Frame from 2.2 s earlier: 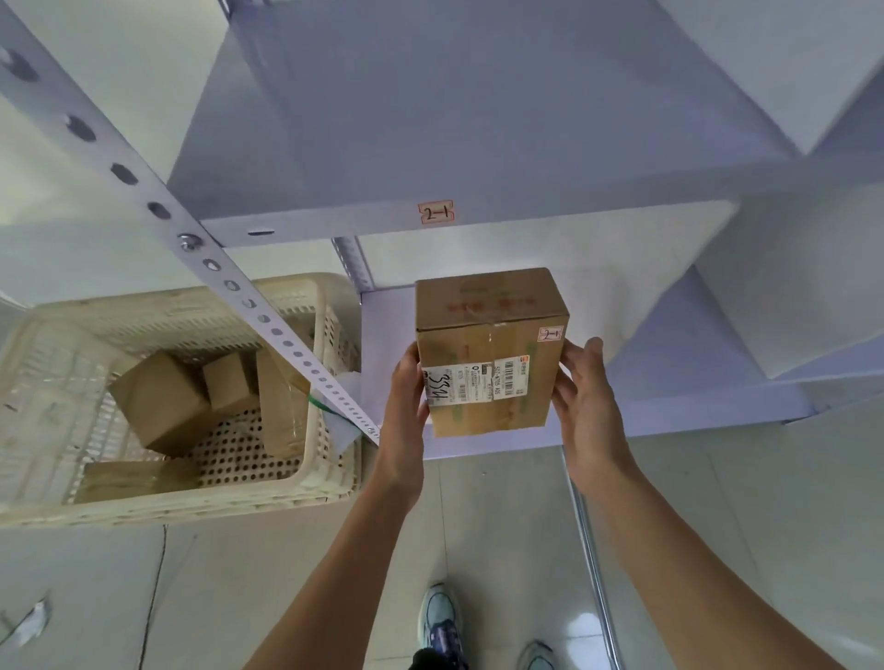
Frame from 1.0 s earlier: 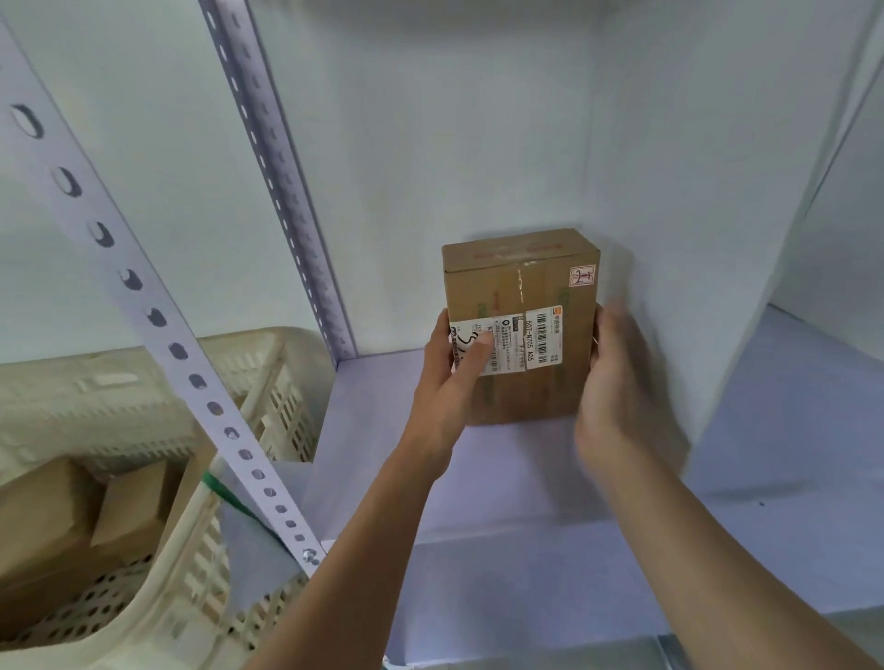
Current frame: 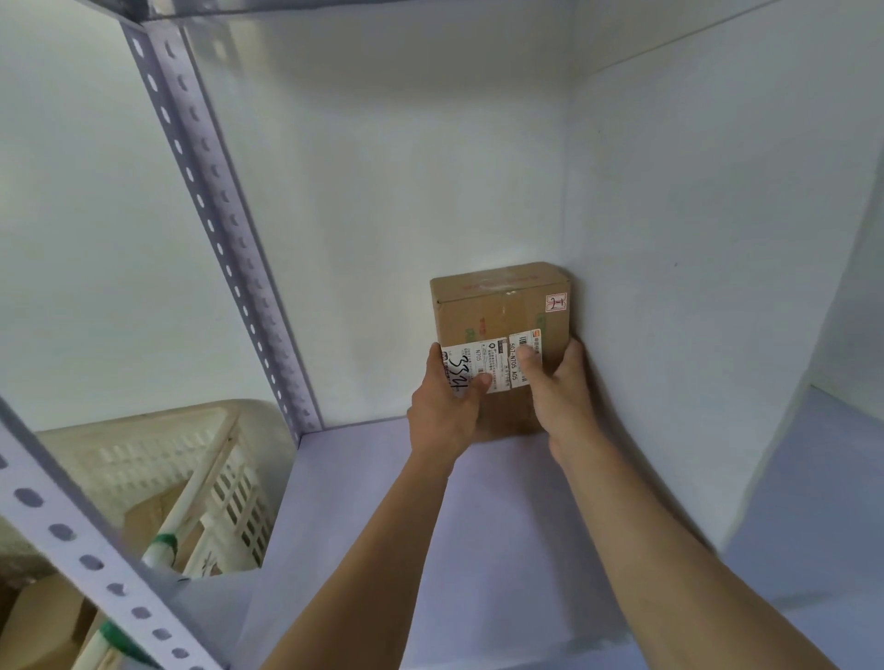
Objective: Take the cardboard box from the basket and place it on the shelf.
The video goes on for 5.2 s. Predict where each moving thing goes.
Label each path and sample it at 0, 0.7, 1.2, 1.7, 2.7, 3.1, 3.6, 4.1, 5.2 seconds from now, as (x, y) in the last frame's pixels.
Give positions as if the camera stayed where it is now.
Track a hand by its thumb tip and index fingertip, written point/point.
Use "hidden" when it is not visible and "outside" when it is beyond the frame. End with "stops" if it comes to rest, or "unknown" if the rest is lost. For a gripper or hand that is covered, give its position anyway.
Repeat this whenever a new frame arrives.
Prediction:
flat cardboard box with sticker 2-1: (501, 349) (503, 353) (502, 355) (502, 354) (507, 358) (523, 397) stops
left hand: (486, 374)/(462, 346) (466, 285)/(485, 319) (459, 291)/(485, 328) (501, 278)/(490, 332) (465, 252)/(451, 331) (376, 154)/(408, 278) unknown
right hand: (520, 349)/(544, 331) (541, 272)/(519, 297) (550, 269)/(522, 297) (504, 276)/(503, 301) (554, 240)/(532, 315) (589, 247)/(567, 308) outside/(51, 322) outside (174, 461)/(213, 492)

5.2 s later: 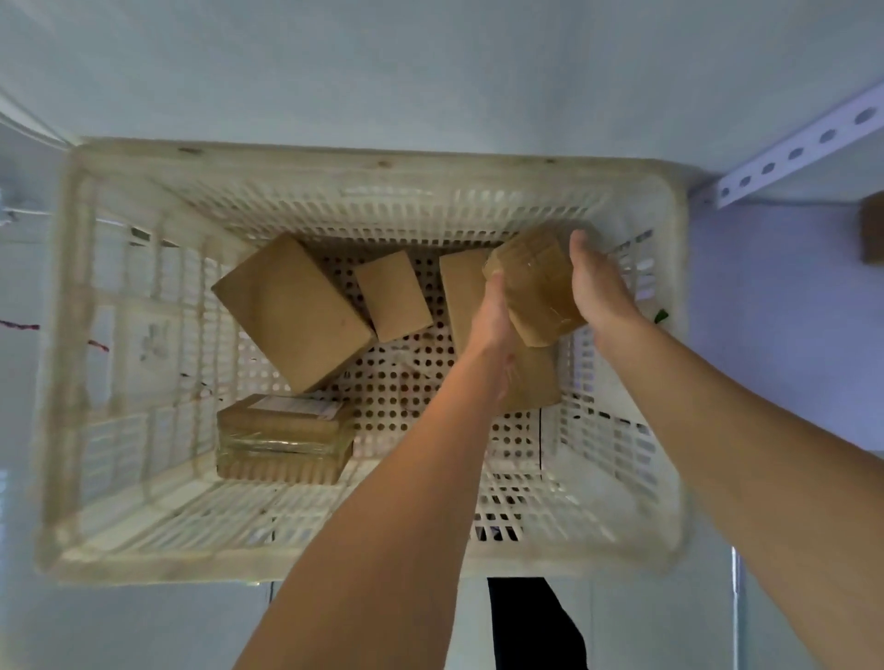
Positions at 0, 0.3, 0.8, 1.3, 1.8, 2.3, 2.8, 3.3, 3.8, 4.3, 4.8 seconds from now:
small cardboard box with sticker 2-2: (539, 285) (541, 292) (574, 297) outside hidden hidden hidden hidden hidden hidden hidden
left hand: (505, 271)/(511, 292) (493, 250)/(505, 277) (452, 246)/(491, 254) unknown
right hand: (584, 229)/(581, 248) (596, 239)/(587, 263) (816, 239)/(639, 267) unknown

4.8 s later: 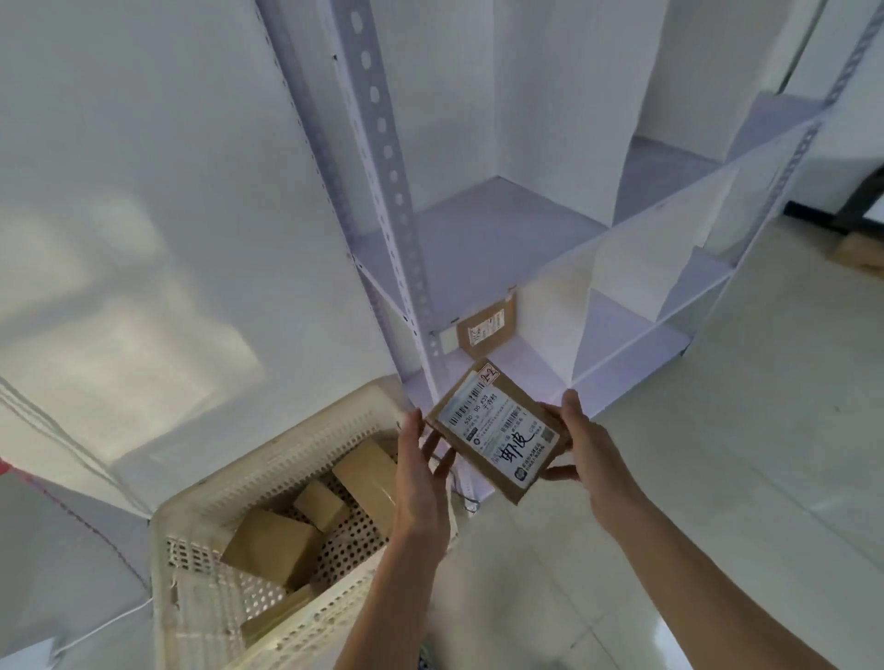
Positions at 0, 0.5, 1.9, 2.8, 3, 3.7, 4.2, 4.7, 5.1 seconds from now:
small cardboard box with sticker 2-2: (497, 430) (616, 380) (658, 290) (573, 323) (565, 318) (533, 303) stops
left hand: (413, 407)/(436, 404) (570, 361)/(593, 358) (647, 278)/(645, 281) (567, 325)/(559, 321) (569, 320)/(552, 316) (528, 309)/(521, 302) (524, 309)/(518, 303) (533, 293)/(528, 294) (530, 291)/(521, 300)
right hand: (568, 396)/(527, 412) (687, 366)/(643, 379) (681, 272)/(666, 285) (597, 308)/(580, 314) (582, 306)/(566, 314) (547, 306)/(539, 296) (547, 308)/(537, 295) (543, 290)/(536, 295) (539, 282)/(531, 287)

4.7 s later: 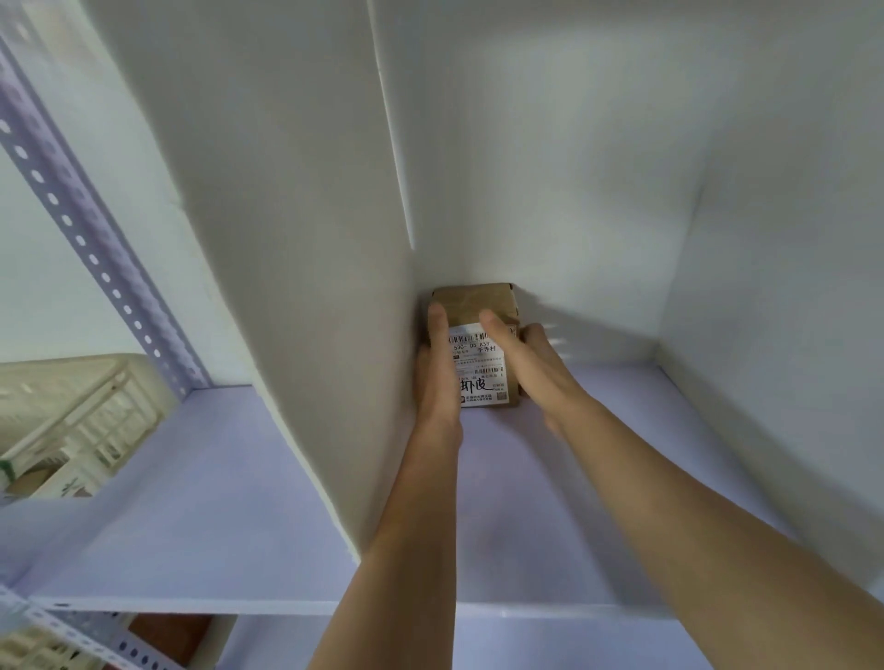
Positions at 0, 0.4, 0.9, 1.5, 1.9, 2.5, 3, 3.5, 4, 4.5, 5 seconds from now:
left hand: (443, 305)/(472, 323) (463, 309)/(458, 333) (475, 304)/(465, 324) (434, 305)/(455, 341) (342, 113)/(386, 237) unknown
right hand: (485, 314)/(501, 337) (495, 297)/(512, 322) (473, 298)/(500, 327) (530, 286)/(512, 316) (601, 87)/(536, 203) unknown

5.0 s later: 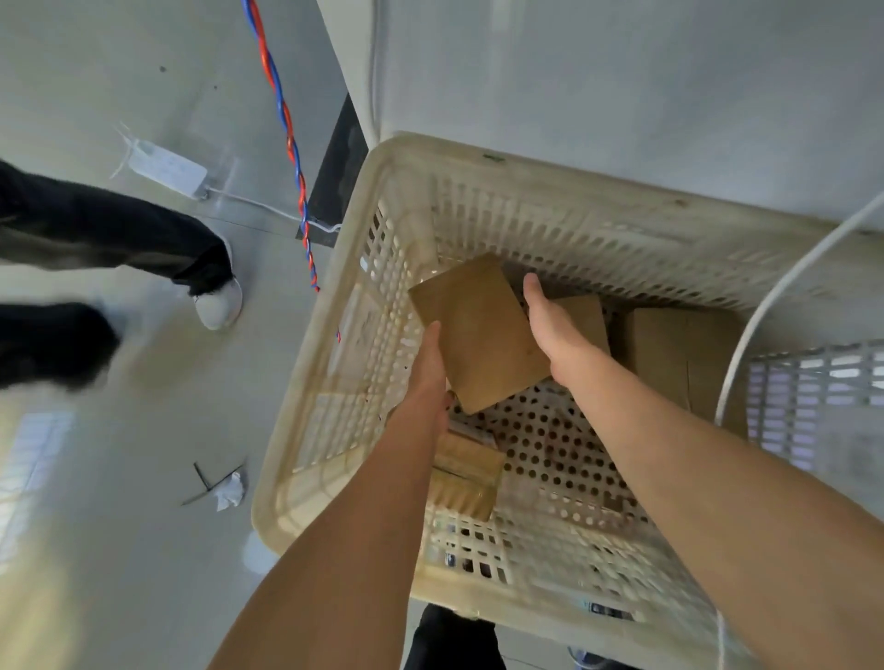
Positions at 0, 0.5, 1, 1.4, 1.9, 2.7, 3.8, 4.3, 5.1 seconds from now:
cardboard box with 705 and 1-1 stickers: (479, 333) (512, 353) hidden hidden hidden hidden hidden hidden hidden
left hand: (439, 318)/(449, 331) (402, 330)/(447, 332) unknown
right hand: (532, 269)/(532, 294) (673, 273)/(609, 301) unknown

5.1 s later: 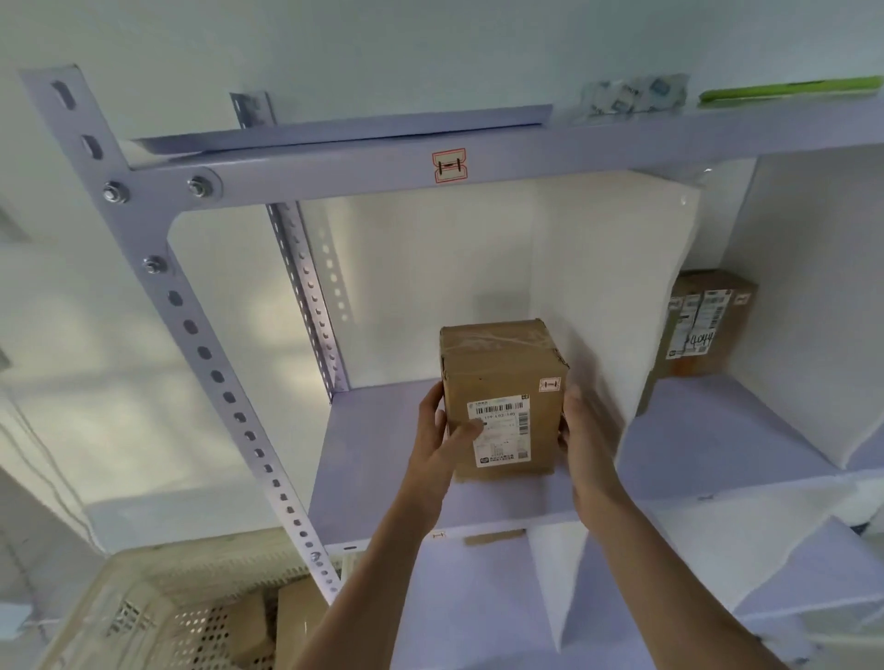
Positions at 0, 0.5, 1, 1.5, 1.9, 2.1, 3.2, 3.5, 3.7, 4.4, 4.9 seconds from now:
cardboard box with 705 and 1-1 stickers: (504, 399) (505, 371) (502, 354) (504, 354) (503, 354) (504, 355) (504, 332) (504, 332) (504, 332) (504, 332) hidden
left hand: (476, 429)/(458, 386) (500, 382)/(479, 347) (493, 361)/(464, 325) (491, 357)/(459, 333) (474, 300)/(464, 332) (476, 303)/(464, 333) (403, 375)/(396, 380) (301, 511)/(315, 486) (186, 608)/(227, 578) outside (138, 619)/(160, 630)
right hand: (567, 389)/(537, 395) (524, 374)/(533, 357) (510, 363)/(527, 342) (510, 358)/(527, 339) (510, 293)/(522, 322) (507, 294)/(522, 323) (492, 362)/(489, 371) (391, 458)/(384, 473) (268, 546)/(267, 563) (135, 627)/(159, 635) (241, 568)/(260, 580)

